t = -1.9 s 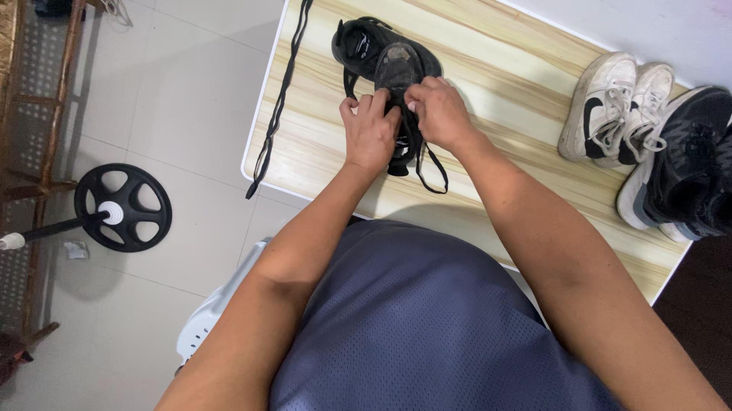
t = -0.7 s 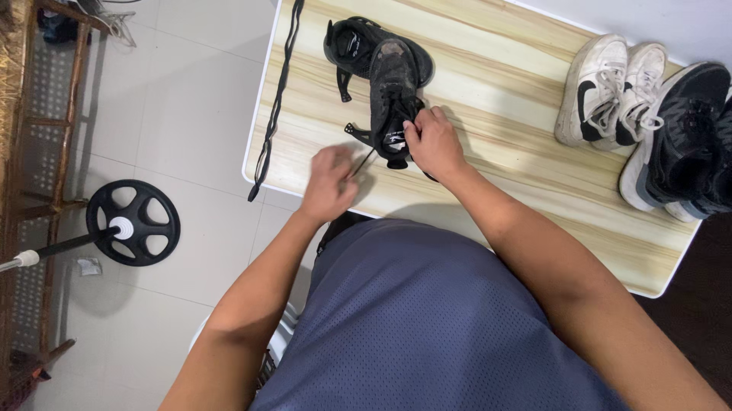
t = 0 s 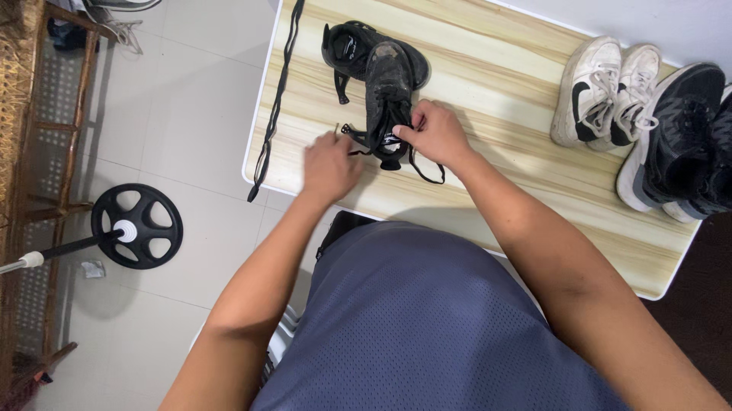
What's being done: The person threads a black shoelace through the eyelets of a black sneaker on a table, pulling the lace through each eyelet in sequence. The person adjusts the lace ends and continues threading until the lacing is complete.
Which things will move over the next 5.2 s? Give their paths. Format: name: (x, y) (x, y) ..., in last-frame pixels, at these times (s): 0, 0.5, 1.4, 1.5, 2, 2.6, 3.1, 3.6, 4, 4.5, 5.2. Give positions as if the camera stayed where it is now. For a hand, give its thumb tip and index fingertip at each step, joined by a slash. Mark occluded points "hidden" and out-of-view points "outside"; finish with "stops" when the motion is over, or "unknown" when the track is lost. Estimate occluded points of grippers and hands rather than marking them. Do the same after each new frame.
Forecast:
black shoelace: (372, 150) (374, 152) (413, 143) (415, 143) (418, 143) (416, 141) (416, 141) (417, 140) stops
left hand: (357, 163)/(348, 150) (368, 173)/(358, 171) (376, 152)/(363, 146) (386, 145)/(372, 142) (389, 141)/(382, 135) (386, 127)/(391, 102) (388, 132)/(392, 107) (389, 124)/(393, 98) (395, 111)/(394, 102) stops
right hand: (397, 132)/(419, 128) (399, 129)/(418, 125) (405, 109)/(416, 108) (410, 100)/(413, 96) (402, 96)/(404, 94) (410, 89)/(407, 81) (404, 99)/(416, 97) (412, 99)/(411, 96) (411, 95)/(407, 89) (418, 104)/(418, 96) (410, 100)/(407, 96)

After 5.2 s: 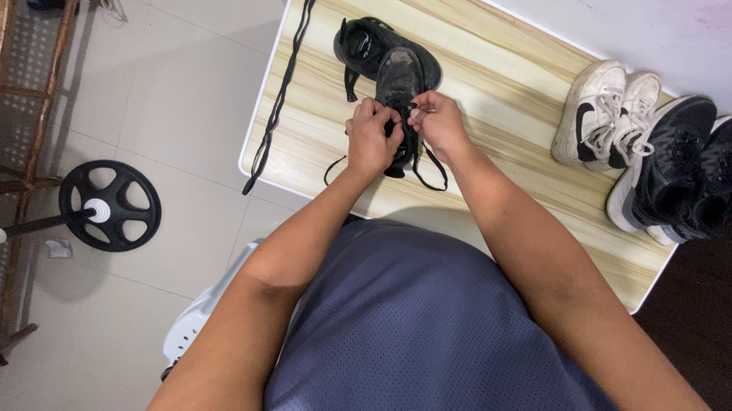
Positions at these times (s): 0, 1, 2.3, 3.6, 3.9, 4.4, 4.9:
black shoelace: (416, 148) (402, 132) (407, 122) (446, 118) (452, 99) (450, 99) (444, 113)
left hand: (399, 127)/(396, 120) (392, 147)/(381, 129) (384, 146)/(373, 138) (382, 140)/(373, 142) (382, 145)/(372, 145) (381, 148)/(372, 149) (389, 141)/(373, 141)
right hand: (412, 112)/(410, 108) (405, 150)/(417, 136) (404, 141)/(423, 128) (458, 122)/(465, 119) (458, 101)/(472, 103) (458, 101)/(472, 102) (452, 120)/(461, 121)

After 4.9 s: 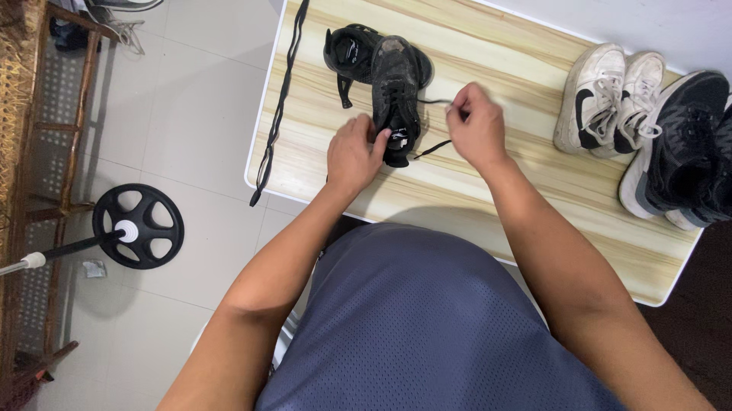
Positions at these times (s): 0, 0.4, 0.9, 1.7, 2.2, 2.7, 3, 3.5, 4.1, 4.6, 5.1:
black shoelace: (440, 102) (448, 135) (452, 137) (456, 98) (433, 92) (400, 107) (401, 106) (415, 95) (378, 166) (371, 166) (359, 162)
left hand: (387, 134)/(372, 135) (380, 119)/(374, 111) (376, 116)/(372, 112) (404, 141)/(396, 122) (399, 124)/(396, 109) (401, 117)/(398, 106) (401, 115)/(399, 105) (395, 113)/(395, 117) (341, 213)/(338, 213) (314, 234)/(309, 231) (282, 189)/(283, 184)
right hand: (450, 108)/(459, 108) (416, 165)/(423, 158) (417, 170)/(421, 163) (466, 158)/(450, 150) (450, 119)/(450, 115) (410, 100)/(404, 99) (415, 100)/(410, 89) (418, 123)/(422, 113) (423, 127)/(435, 125) (418, 129)/(434, 127) (416, 109)/(416, 86)

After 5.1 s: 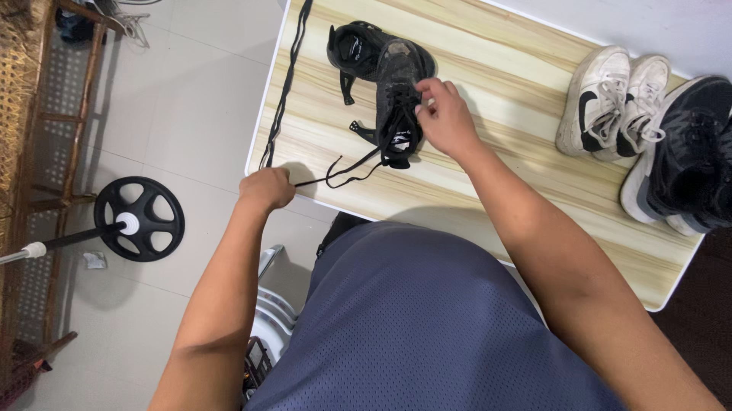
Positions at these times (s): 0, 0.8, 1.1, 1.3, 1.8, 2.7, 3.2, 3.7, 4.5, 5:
black shoelace: (360, 162) (363, 159) (397, 114) (396, 110) (393, 110) (400, 110) (400, 110) (397, 115) stops
left hand: (282, 187)/(283, 183) (327, 151)/(320, 137) (390, 130)/(378, 114) (381, 114)/(380, 107) (373, 114)/(373, 107) (388, 128)/(386, 122) (393, 136)/(389, 130) (398, 159)/(393, 151) (399, 160)/(390, 157) (379, 128)/(375, 116)
right hand: (418, 110)/(419, 88) (416, 103)/(417, 103) (416, 104)/(414, 98) (413, 105)/(414, 102) (416, 102)/(416, 99) (406, 131)/(418, 104) (405, 132)/(420, 98) (413, 112)/(412, 105) (405, 113)/(409, 109) (414, 113)/(414, 109)

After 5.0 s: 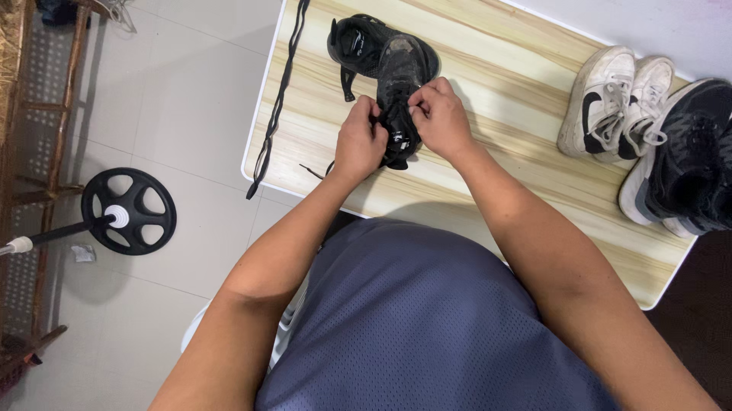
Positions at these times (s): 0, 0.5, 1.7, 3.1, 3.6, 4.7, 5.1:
black sneaker with dusty toe: (398, 97) (397, 97) (406, 102) (408, 103) (407, 100) (415, 109) (413, 106)
black shoelace: (391, 113) (389, 115) (400, 106) (395, 96) (359, 58) (411, 109) (409, 110)
left hand: (377, 125)/(374, 112) (379, 124)/(374, 113) (390, 90)/(387, 87) (388, 58)/(389, 77) (330, 34)/(326, 29) (398, 147)/(402, 129) (392, 148)/(396, 133)
right hand: (413, 110)/(413, 106) (404, 112)/(406, 108) (404, 139)/(417, 113) (408, 137)/(421, 114) (408, 135)/(420, 113) (419, 145)/(423, 137) (426, 135)/(436, 127)

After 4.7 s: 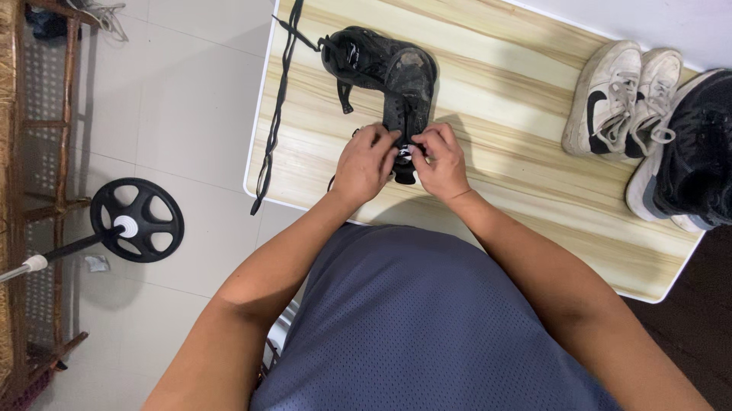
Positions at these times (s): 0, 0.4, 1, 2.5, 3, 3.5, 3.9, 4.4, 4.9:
black shoelace: (403, 112) (401, 113) (377, 124) (424, 109) (329, 44) (431, 20) (429, 40) (404, 72) (458, 116)
left hand: (392, 152)/(395, 133) (385, 152)/(389, 137) (358, 127)/(364, 142) (392, 103)/(396, 107) (298, 34)/(308, 29) (342, 72)/(347, 68) (389, 76)/(393, 78) (385, 56)/(392, 55) (332, 76)/(338, 76)
right hand: (413, 147)/(417, 140) (420, 137)/(430, 129) (413, 135)/(422, 124) (435, 75)/(422, 68) (380, 130)/(392, 99) (447, 47)/(449, 51) (443, 56)/(441, 43) (410, 101)/(414, 78) (518, 108)/(506, 114)

